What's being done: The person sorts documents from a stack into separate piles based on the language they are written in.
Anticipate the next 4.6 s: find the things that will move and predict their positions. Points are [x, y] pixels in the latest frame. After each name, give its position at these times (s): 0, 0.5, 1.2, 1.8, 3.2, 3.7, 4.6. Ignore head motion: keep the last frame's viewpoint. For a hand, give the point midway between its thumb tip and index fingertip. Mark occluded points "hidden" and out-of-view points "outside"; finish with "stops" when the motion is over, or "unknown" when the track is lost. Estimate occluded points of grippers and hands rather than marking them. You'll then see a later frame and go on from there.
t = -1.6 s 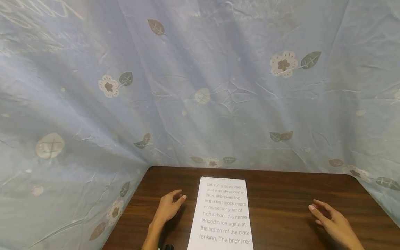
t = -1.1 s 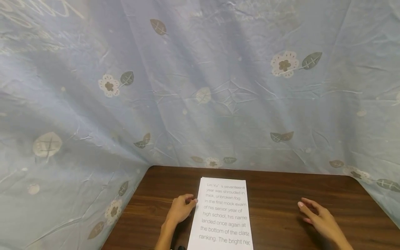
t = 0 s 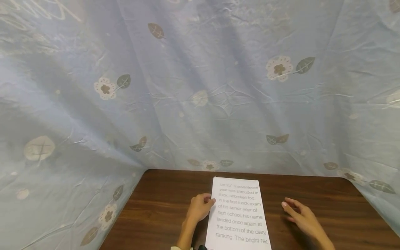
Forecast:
white sheet with English text: [238, 211] [237, 210] [237, 211] [237, 211] [237, 207] [241, 208] [273, 212]
left hand: [212, 197] [211, 197] [211, 200] [212, 200] [211, 199] [214, 200] [244, 203]
right hand: [283, 200] [268, 202] [261, 208] [260, 208] [262, 205] [266, 206] [299, 210]

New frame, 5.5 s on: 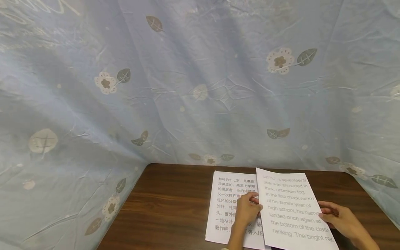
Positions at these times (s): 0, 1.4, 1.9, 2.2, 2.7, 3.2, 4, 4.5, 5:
white sheet with English text: [289, 208] [297, 210] stops
left hand: [260, 199] [267, 202] [265, 200] [258, 197] [237, 195] [218, 192] [209, 193] [211, 195] [212, 195]
right hand: [317, 207] [323, 210] [322, 208] [315, 206] [292, 201] [273, 201] [262, 203] stops

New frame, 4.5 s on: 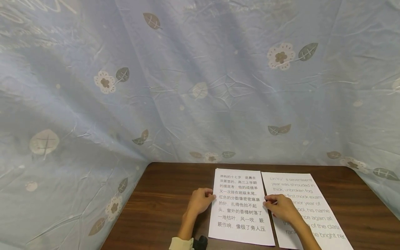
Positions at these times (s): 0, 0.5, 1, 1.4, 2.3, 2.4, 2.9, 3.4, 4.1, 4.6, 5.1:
white sheet with Chinese text: [239, 203] [240, 203] [240, 203] [241, 201] [239, 197] [239, 197] [233, 197] [219, 197] [199, 197] [191, 197] [185, 198]
left hand: [213, 192] [214, 193] [215, 192] [216, 191] [213, 189] [212, 189] [207, 189] [194, 189] [176, 190] [168, 190] [163, 191]
right hand: [263, 200] [263, 200] [263, 200] [262, 198] [263, 195] [263, 195] [256, 195] [242, 195] [222, 194] [214, 194] [208, 195]

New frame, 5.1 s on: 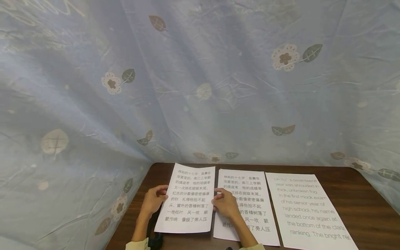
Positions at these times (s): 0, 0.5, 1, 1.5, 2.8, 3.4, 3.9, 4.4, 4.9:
white sheet with Chinese text: [244, 204] [244, 204] [244, 204] [244, 204] [244, 204] [244, 204] [244, 204] [250, 204] [252, 204]
left hand: [167, 191] [168, 191] [167, 190] [171, 190] [217, 189] [218, 189] [218, 192] stops
right hand: [212, 195] [213, 195] [215, 194] [220, 193] [270, 196] [270, 198] [269, 199] stops

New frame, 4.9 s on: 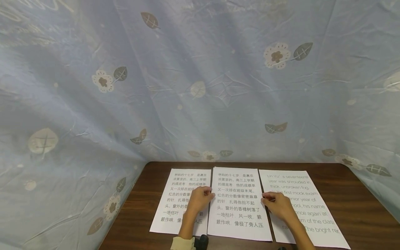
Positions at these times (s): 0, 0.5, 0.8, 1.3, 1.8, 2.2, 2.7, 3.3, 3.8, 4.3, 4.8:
white sheet with Chinese text: [238, 200] [238, 199] [237, 198] [238, 195] [236, 195] [229, 196] [216, 196] [199, 197] [188, 197] stops
left hand: [213, 191] [214, 189] [213, 189] [211, 187] [210, 186] [203, 187] [191, 189] [175, 189] [164, 190] stops
right hand: [261, 197] [259, 196] [260, 196] [262, 194] [260, 193] [253, 193] [239, 194] [222, 195] [210, 195] stops

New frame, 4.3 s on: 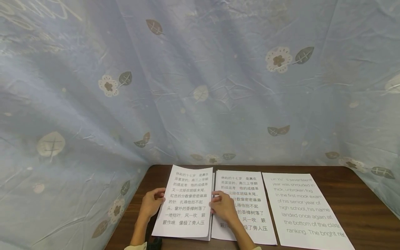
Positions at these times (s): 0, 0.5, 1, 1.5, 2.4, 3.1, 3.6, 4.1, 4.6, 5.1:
left hand: [164, 194] [166, 194] [166, 193] [166, 192] [183, 188] [209, 187] [216, 187] [216, 190] stops
right hand: [210, 197] [211, 197] [212, 197] [214, 196] [233, 195] [260, 196] [267, 196] [267, 197] [266, 199] [263, 198]

